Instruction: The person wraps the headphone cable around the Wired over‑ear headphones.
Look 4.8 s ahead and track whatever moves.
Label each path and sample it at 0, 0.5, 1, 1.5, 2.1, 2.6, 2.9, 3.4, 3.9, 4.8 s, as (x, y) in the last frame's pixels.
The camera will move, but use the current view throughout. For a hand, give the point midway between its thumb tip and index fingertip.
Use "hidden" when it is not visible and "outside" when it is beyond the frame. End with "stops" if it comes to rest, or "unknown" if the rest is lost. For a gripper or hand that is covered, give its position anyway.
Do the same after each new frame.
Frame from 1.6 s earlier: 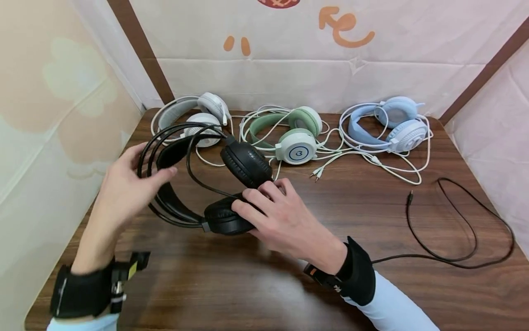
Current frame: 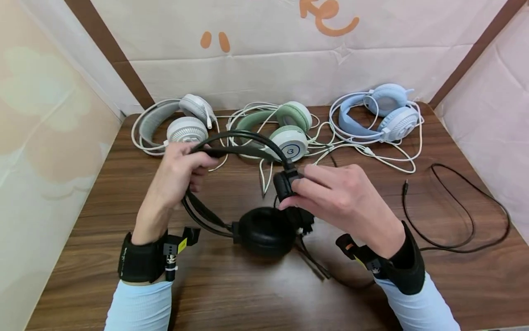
black wired headphones: (252, 198) (254, 185) (235, 126) (226, 123) (246, 134) (251, 141) (259, 160) (264, 174) (277, 185) (251, 138)
left hand: (202, 162) (181, 156) (157, 142) (148, 138) (172, 143) (175, 152) (195, 157) (195, 164) (214, 172) (174, 147)
right hand: (278, 198) (302, 150) (275, 180) (261, 206) (260, 224) (281, 206) (300, 192) (312, 155) (303, 143) (310, 140)

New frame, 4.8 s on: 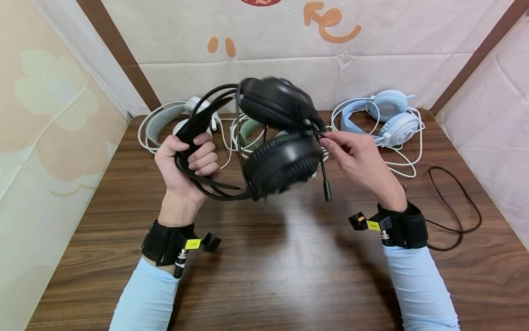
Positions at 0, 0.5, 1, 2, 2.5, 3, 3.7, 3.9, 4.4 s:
black wired headphones: (255, 140) (242, 119) (240, 124) (257, 154) (263, 169) (269, 188) (267, 197) (267, 196) (265, 180)
left hand: (181, 146) (170, 146) (168, 146) (192, 150) (211, 159) (220, 171) (217, 176) (212, 174) (194, 161)
right hand: (312, 142) (276, 176) (260, 202) (279, 208) (282, 204) (295, 188) (314, 164) (321, 157) (324, 145)

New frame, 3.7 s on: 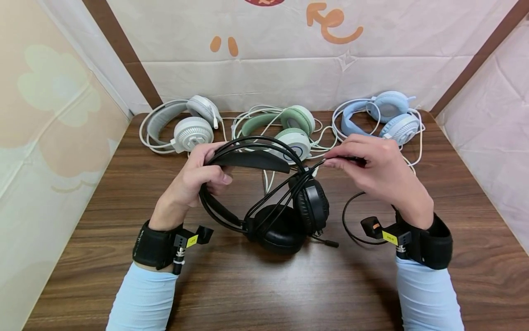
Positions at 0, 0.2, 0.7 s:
black wired headphones: (269, 195) (269, 194) (267, 178)
left hand: (220, 173) (215, 171) (197, 158)
right hand: (316, 163) (323, 156) (326, 144)

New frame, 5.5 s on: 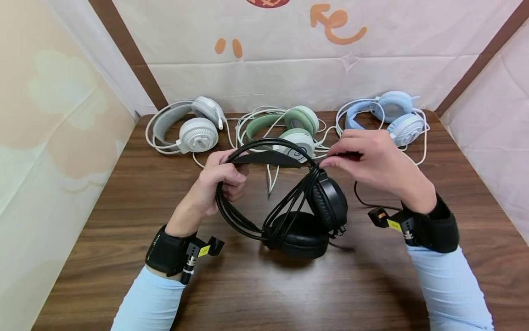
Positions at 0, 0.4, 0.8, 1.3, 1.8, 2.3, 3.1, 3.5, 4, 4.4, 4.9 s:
black wired headphones: (286, 200) (281, 197) (271, 163) (263, 139) (253, 124) (247, 124) (242, 128) (240, 128) (252, 137) (272, 154) (281, 164)
left hand: (227, 176) (216, 171) (199, 153) (191, 149) (181, 141) (178, 141) (174, 146) (174, 146) (189, 145) (217, 152) (228, 157)
right hand: (315, 164) (317, 150) (320, 158) (293, 182) (271, 199) (270, 199) (278, 196) (284, 203) (296, 211) (291, 194) (299, 172)

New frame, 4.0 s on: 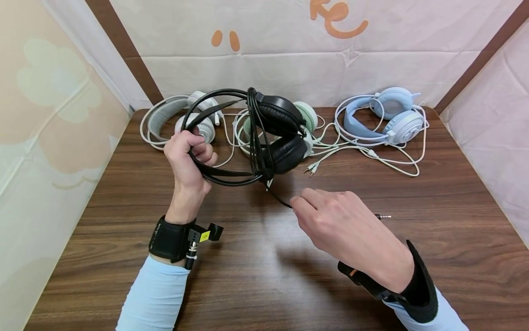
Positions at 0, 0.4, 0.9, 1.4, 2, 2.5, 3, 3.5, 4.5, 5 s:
black wired headphones: (250, 137) (271, 154) (280, 165) (284, 172) (286, 188) (307, 195) (426, 200) (436, 204) stops
green wired headphones: (274, 136) (274, 136) (274, 136) (274, 136) (274, 136) (274, 136) (274, 136) (274, 136) (289, 191) (259, 182)
left hand: (185, 143) (213, 150) (225, 156) (229, 160) (233, 173) (253, 179) (180, 188) (188, 194) (197, 191) (208, 176)
right hand: (295, 211) (290, 194) (298, 172) (299, 165) (280, 206) (304, 217) (402, 218) (381, 172) (299, 209) (270, 210)

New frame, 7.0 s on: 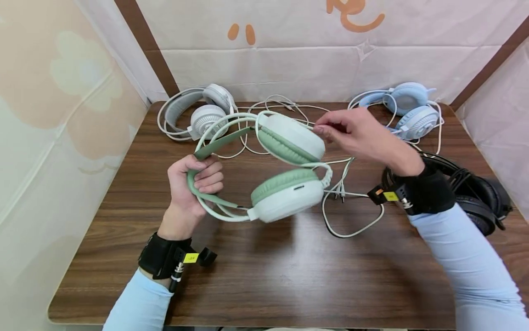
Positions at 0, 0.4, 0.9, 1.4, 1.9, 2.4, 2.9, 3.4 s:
green wired headphones: (263, 167) (251, 105) (259, 94) (238, 99) (256, 118) (275, 146) (283, 169) (286, 179)
left hand: (191, 167) (184, 143) (192, 130) (179, 130) (198, 125) (224, 139) (229, 151) (225, 156)
right hand: (306, 133) (290, 151) (277, 166) (290, 183) (293, 168) (301, 168) (318, 148) (343, 125)

